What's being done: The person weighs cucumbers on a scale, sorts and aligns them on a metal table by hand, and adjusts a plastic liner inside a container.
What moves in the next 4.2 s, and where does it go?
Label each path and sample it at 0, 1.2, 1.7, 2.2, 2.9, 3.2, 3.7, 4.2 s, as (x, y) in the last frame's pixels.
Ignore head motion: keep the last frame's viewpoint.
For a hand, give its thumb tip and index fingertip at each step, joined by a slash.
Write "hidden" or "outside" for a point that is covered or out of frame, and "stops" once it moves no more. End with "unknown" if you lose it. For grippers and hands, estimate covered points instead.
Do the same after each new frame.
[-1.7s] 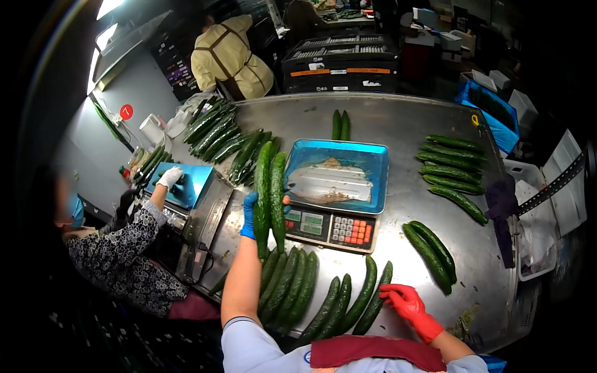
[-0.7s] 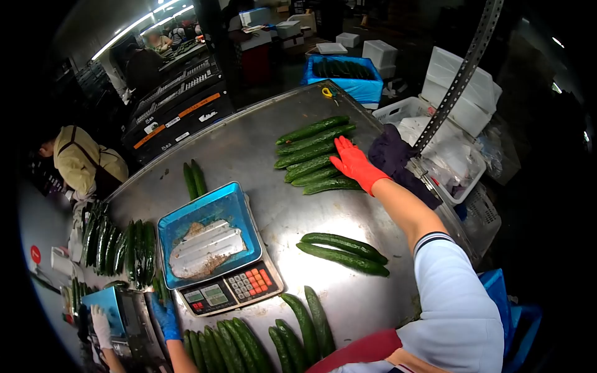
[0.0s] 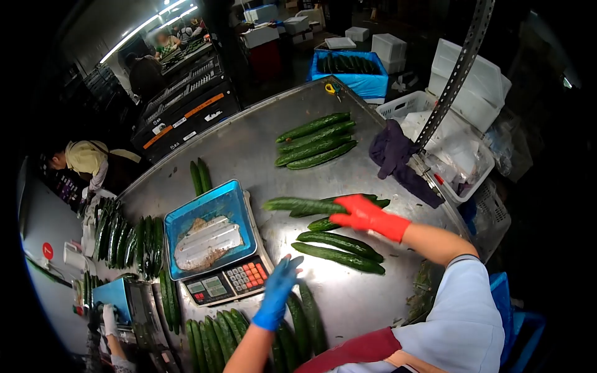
cucumber: (303, 205) (320, 279) (337, 300) (253, 274) (207, 247) (199, 258) (204, 249) (213, 248)
cucumber: (322, 209) (345, 218) (337, 280) (267, 261) (218, 239) (220, 237) stops
cucumber: (350, 199) (329, 205) stops
curved cucumber: (328, 223) (345, 224) stops
left hand: (292, 271)/(290, 256) (325, 279)/(325, 271) (340, 295)/(337, 289) (256, 279)/(245, 266) (193, 245)/(193, 243) (176, 244)/(179, 244) (195, 246)/(188, 241) (218, 230)/(204, 228)
right hand: (333, 220)/(337, 213) (345, 227)/(342, 227) (347, 299)/(346, 279) (264, 286)/(257, 263) (216, 258)/(222, 251) (222, 259)/(225, 248) (266, 267)/(258, 257) (338, 261)/(329, 257)

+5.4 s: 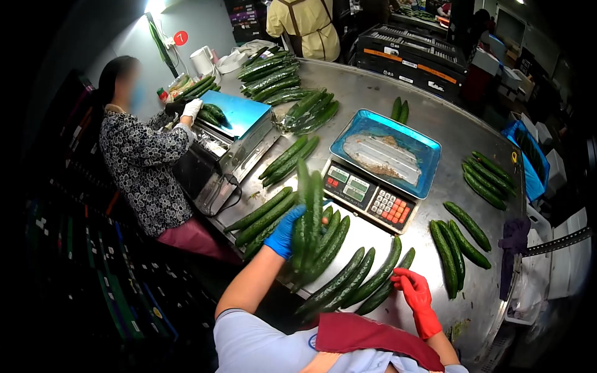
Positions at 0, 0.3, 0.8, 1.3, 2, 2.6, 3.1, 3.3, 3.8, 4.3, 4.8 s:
cucumber: (302, 216) (280, 179) (305, 152) (309, 154) (305, 164) stops
cucumber: (315, 219) (275, 190) (320, 150) (321, 167) stops
cucumber: hidden hidden hidden hidden hidden (472, 211) (471, 224) (464, 237) (455, 256) (423, 212) (388, 164)
cucumber: hidden hidden hidden hidden hidden (468, 206) (467, 215) (456, 227) (451, 246) (427, 200) (402, 157)
cucumber: (493, 168) (493, 168) (493, 168) (493, 168) (483, 164) (495, 199) stops
cucumber: (489, 175) (489, 175) (489, 175) (489, 175) (479, 172) (489, 203) stops
left hand: (303, 208)/(321, 206) (286, 199)/(277, 171) (318, 169)/(312, 148) (304, 150)/(301, 139) (303, 202)/(305, 184) (402, 228)/(410, 217) (438, 275)/(446, 265) (461, 235)/(463, 209) (403, 239)/(397, 237) (430, 219)/(433, 212) (391, 159)/(391, 158)
right hand: (403, 277)/(395, 272) (391, 284)/(384, 278) (397, 293)/(392, 288) (483, 244)/(482, 238) (493, 163)/(497, 163) (486, 210)/(491, 207) (477, 241)/(484, 213) (472, 252)/(477, 216) (469, 273)/(471, 236) (439, 222)/(442, 196) (404, 167)/(408, 158)

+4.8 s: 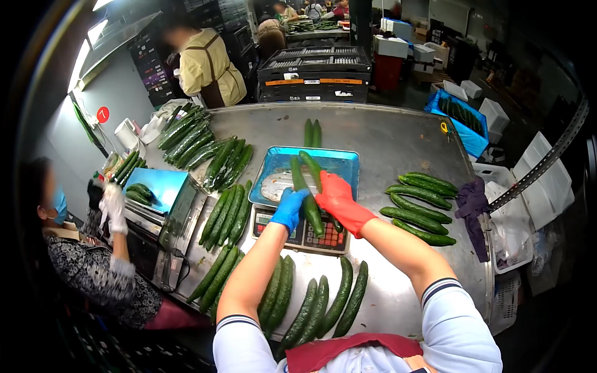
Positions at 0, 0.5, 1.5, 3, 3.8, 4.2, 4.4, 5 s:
cucumber: (306, 194) (298, 200) (298, 201) (290, 197) (295, 187) (297, 186) (314, 205) (413, 233)
cucumber: (319, 182) (313, 192) (313, 196) (313, 196) (311, 184) (300, 191) (295, 194) (295, 194)
curved cucumber: (410, 248) (410, 248) (410, 248) (405, 241) (387, 213) (312, 194) stops
left hand: (306, 189)/(307, 187) (296, 195)/(294, 191) (291, 187)/(285, 184) (294, 185)/(289, 173) (318, 221)/(314, 191) (304, 229)/(284, 202) (319, 255)/(301, 223) (360, 282)/(360, 257)
right hand: (320, 193)/(322, 182) (320, 206)/(313, 195) (326, 220)/(319, 229) (411, 270)/(410, 252) (398, 242)/(403, 228) (314, 226)/(320, 207) (338, 229)/(332, 214) (413, 257)/(417, 238)

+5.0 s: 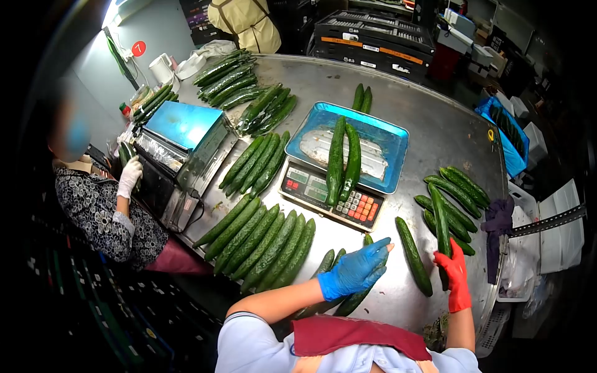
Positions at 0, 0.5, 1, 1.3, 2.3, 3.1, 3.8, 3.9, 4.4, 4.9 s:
cucumber: (441, 231) (430, 250) (430, 253) (431, 250) (437, 259) (437, 259) (437, 259) (437, 259) (437, 259) (433, 254)
cucumber: (336, 160) (336, 160) (337, 154) (348, 144) (382, 242) (351, 256) (293, 230) (283, 221) (266, 151) hidden
curved cucumber: (353, 161) (353, 161) (353, 154) (360, 151) (398, 247) (367, 259) (307, 224) (294, 221) (274, 158) hidden
left hand: (384, 268)/(392, 242) (344, 173)/(337, 158) (364, 173)/(346, 133) (365, 174)/(348, 130) (386, 258)/(386, 233) (356, 259)/(362, 242) (310, 266)/(290, 219) (298, 258)/(285, 216) (279, 160)/(269, 149) (269, 156)/(265, 146)
right hand: (437, 257)/(445, 238) (438, 277)/(446, 255) (439, 274)/(447, 255) (441, 275)/(448, 256) (401, 253)/(396, 242) (362, 268)/(367, 244) (307, 255)/(293, 236) (297, 242)/(284, 229) (348, 280)/(337, 274) (436, 266)/(440, 257)

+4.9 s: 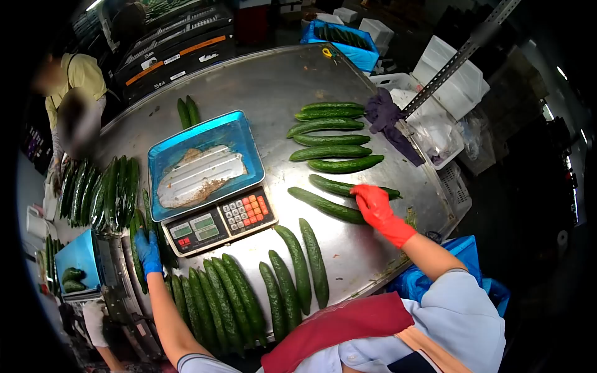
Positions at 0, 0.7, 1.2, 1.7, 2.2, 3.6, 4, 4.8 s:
cucumber: (347, 189) (321, 192) (225, 161) (204, 175) (208, 175) (232, 175) (334, 207) (357, 225)
cucumber: (328, 206) (320, 204) (224, 187) (195, 189) (196, 187) (215, 187) (318, 213) (336, 228)
left hand: (150, 232)/(141, 227) (339, 234)/(332, 228) (217, 177)/(230, 168) (191, 174)/(180, 174) (139, 204)/(160, 200) (239, 167)/(201, 148) (346, 213)/(308, 189) (341, 234)/(333, 215)
right hand: (358, 199)/(354, 189) (345, 224)/(339, 187) (245, 199)/(237, 159) (210, 190)/(204, 175) (269, 160)/(254, 174) (324, 201)/(308, 200) (355, 233)/(344, 210) (364, 240)/(364, 218)

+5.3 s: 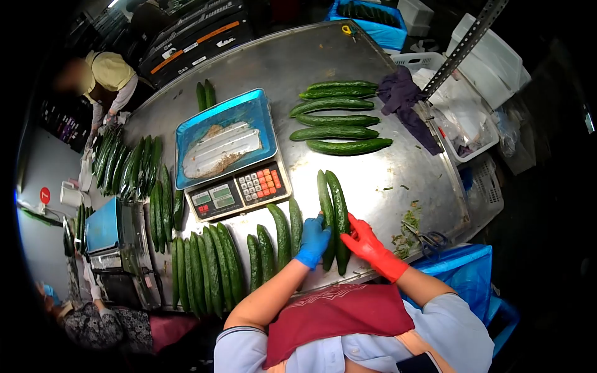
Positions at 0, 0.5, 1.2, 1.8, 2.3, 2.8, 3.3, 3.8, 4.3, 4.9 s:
cucumber: (340, 220) (331, 241) (311, 245) (305, 225) stops
cucumber: (326, 219) (317, 242) (298, 243) (295, 222) (295, 222) (295, 222) (295, 222) hidden hidden hidden
cucumber: (337, 120) (337, 120) (337, 120) (337, 120) (337, 120) (337, 124) (334, 116) (327, 221) (325, 218) (265, 217)
curved cucumber: (331, 104) (331, 104) (331, 104) (331, 104) (319, 104) (329, 110) (338, 115) (348, 120) (340, 121) (327, 127)
left hand: (327, 227)/(321, 214) (321, 253)/(311, 239) (306, 260)/(300, 247) (329, 261)/(329, 249) (328, 260)/(329, 249) (328, 261)/(330, 249) (327, 232)/(325, 215) (328, 218)/(327, 215) (322, 217)/(324, 207) (247, 214)/(266, 205)
right hand: (342, 238)/(344, 212) (333, 254)/(328, 237) (320, 260)/(316, 244) (340, 104)/(342, 78) (341, 112)/(339, 87) (352, 117)/(342, 102) (348, 135)/(348, 108) (353, 157)/(352, 155) (347, 139)/(351, 136) (338, 132)/(329, 136)

